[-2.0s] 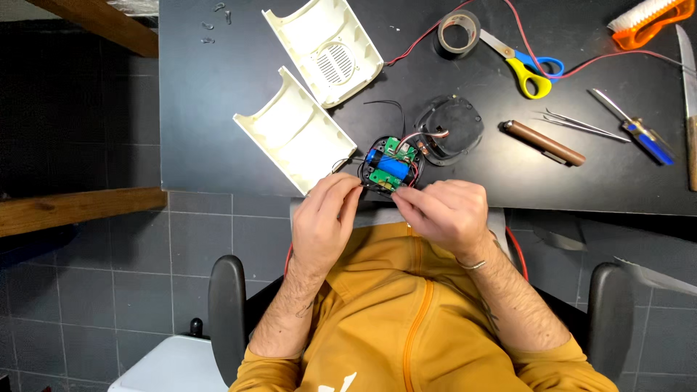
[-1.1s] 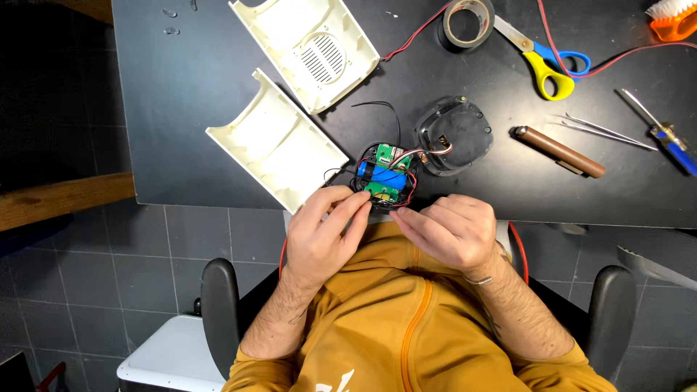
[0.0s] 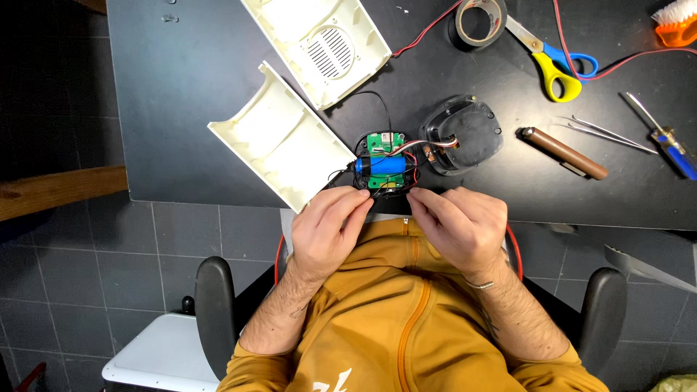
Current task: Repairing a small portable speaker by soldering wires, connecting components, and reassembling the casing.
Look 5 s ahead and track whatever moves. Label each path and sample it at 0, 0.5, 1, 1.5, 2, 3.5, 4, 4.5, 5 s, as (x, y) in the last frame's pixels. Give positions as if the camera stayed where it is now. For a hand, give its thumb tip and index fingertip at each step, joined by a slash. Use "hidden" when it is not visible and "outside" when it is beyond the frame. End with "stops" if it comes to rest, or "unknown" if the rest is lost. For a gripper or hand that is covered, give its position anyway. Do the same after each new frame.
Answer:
circuit board assembly with blue battery and wires: (384, 164) (383, 162) (385, 162) (384, 162) (386, 165) (394, 163) (399, 173) (401, 175) (392, 172)
left hand: (367, 198)/(368, 193) (369, 195)/(370, 194) (365, 208)/(362, 210) (322, 215)/(317, 224) (365, 227)/(370, 229) (390, 203)/(388, 200) (393, 222)/(391, 220) (390, 225)/(390, 222) (375, 210)/(378, 203)
right hand: (423, 188)/(416, 195) (422, 183)/(418, 189) (427, 184)/(421, 193) (428, 185)/(421, 193) (424, 186)/(420, 191) outside outside outside outside

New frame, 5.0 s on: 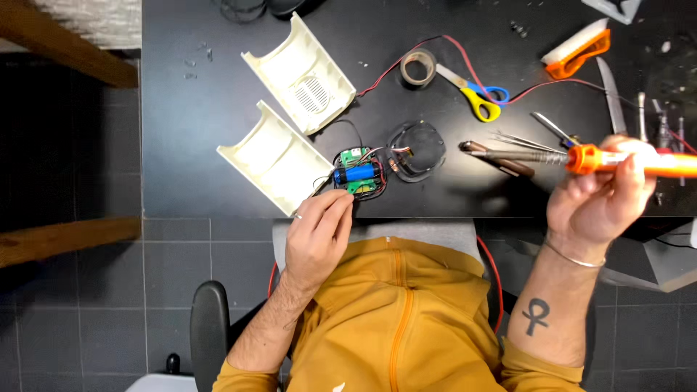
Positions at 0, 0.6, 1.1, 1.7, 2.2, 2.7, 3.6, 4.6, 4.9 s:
orange soldering iron: (588, 160) (501, 220) (477, 222) (473, 220) stops
right hand: (628, 158)/(616, 151) (524, 213)/(529, 212) (508, 226)/(495, 215) (489, 230)/(494, 217) (487, 227)/(492, 217) stops

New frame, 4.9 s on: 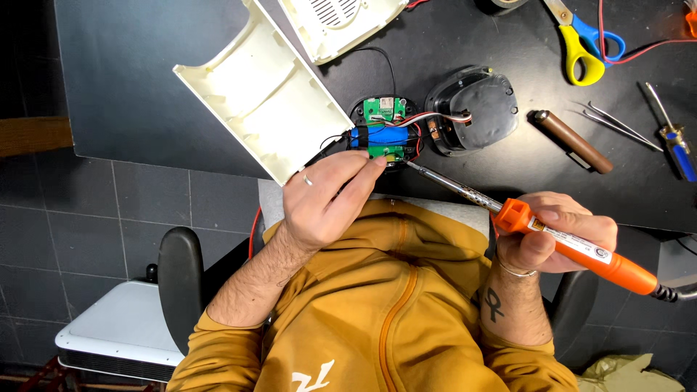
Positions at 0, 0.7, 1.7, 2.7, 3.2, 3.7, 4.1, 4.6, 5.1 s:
circuit board assembly with blue battery and wires: (386, 134) (385, 133) (384, 136) (382, 140) (390, 143) (400, 143) (400, 144) (397, 142) (395, 140)
orange soldering iron: (519, 218) (517, 218) (583, 237) hidden hidden outside outside outside outside
left hand: (377, 163)/(375, 161) (366, 157)/(374, 151) (368, 169)/(370, 165) (364, 171)/(364, 170) (374, 175)/(373, 174) (378, 181)/(378, 179) (378, 176)/(374, 170) (367, 167)/(368, 164) (367, 166)/(366, 165)
right hand: (546, 236)/(555, 220) (545, 238)/(554, 224) (631, 256)/(614, 238) unknown

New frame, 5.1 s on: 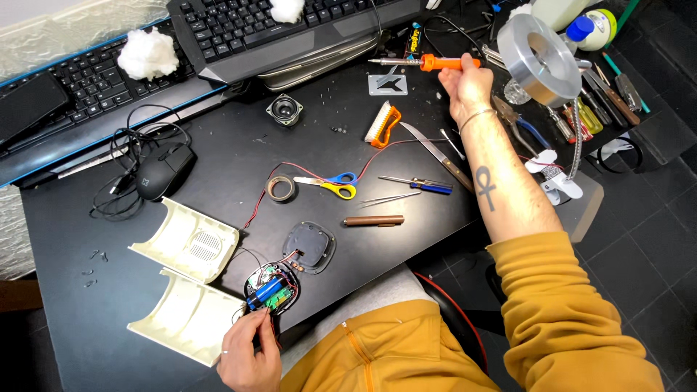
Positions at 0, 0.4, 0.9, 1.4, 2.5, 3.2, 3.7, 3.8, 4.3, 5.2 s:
circuit board assembly with blue battery and wires: (271, 289) (272, 288) (271, 289) (270, 289) (261, 293) (261, 293) (256, 293) stops
orange soldering iron: (430, 63) (423, 71) (419, 73) (418, 77) hidden hidden hidden hidden hidden hidden
left hand: (263, 314)/(263, 314) (264, 315)/(266, 312) (263, 315)/(263, 315) (262, 316)/(261, 315) (261, 322)/(263, 319) (257, 324)/(259, 322) (256, 333)/(258, 330) (253, 337)/(252, 337) (235, 354)/(231, 352) (237, 354)/(238, 353)
right hand: (468, 55)/(459, 63) (460, 61)/(457, 69) (452, 65)/(450, 80) (444, 73)/(444, 91) (282, 311)/(267, 308) (279, 312)/(270, 310) (253, 332)/(248, 334) (248, 334)/(244, 338) (240, 345)/(236, 358) (246, 342)/(245, 349)

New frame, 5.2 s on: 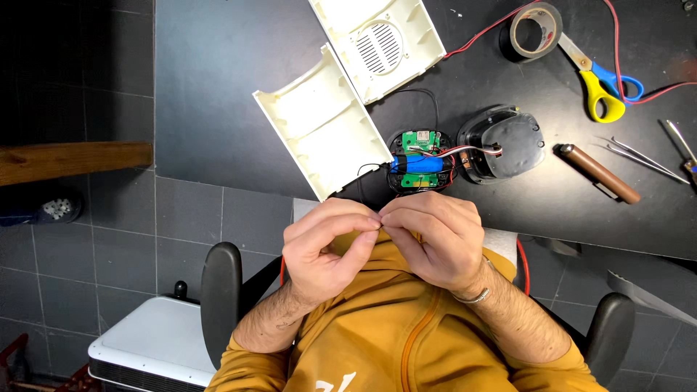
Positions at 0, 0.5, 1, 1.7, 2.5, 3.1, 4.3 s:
plain cream casing half: (322, 124) (322, 124) (322, 124) (322, 124) (307, 119) stops
left hand: (378, 225)/(379, 225) (379, 223)/(377, 224) (387, 233)/(373, 223) (368, 230)/(359, 226) (318, 161)/(253, 116) (313, 159)/(257, 109) (305, 162)/(259, 105)
right hand: (387, 214)/(384, 222) (387, 214)/(384, 218) (389, 222)/(384, 223) (384, 224)/(378, 227) (358, 133)/(361, 157) (358, 139)/(360, 154) (364, 150)/(357, 159)

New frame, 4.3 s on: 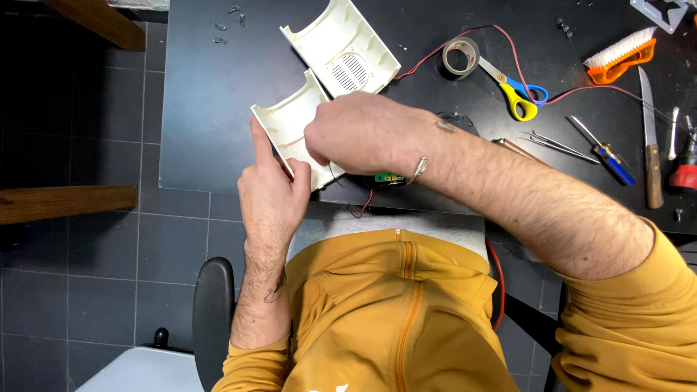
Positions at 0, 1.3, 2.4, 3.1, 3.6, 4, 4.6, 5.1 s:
plain cream casing half: (294, 128) (213, 97) outside outside stops
cream casing half with speaker grille: (340, 52) (340, 52) (340, 52) (340, 52) (340, 52) (340, 52) (342, 66) outside
left hand: (292, 162)/(252, 119) (186, 122)/(147, 68) outside outside unknown
right hand: (340, 149)/(335, 157) (405, 209)/(392, 181) (537, 185)/(539, 183) (542, 179)/(541, 179) (555, 179)/(550, 181) (554, 182)/(547, 185) (545, 183)/(540, 186) (543, 184)/(537, 185)

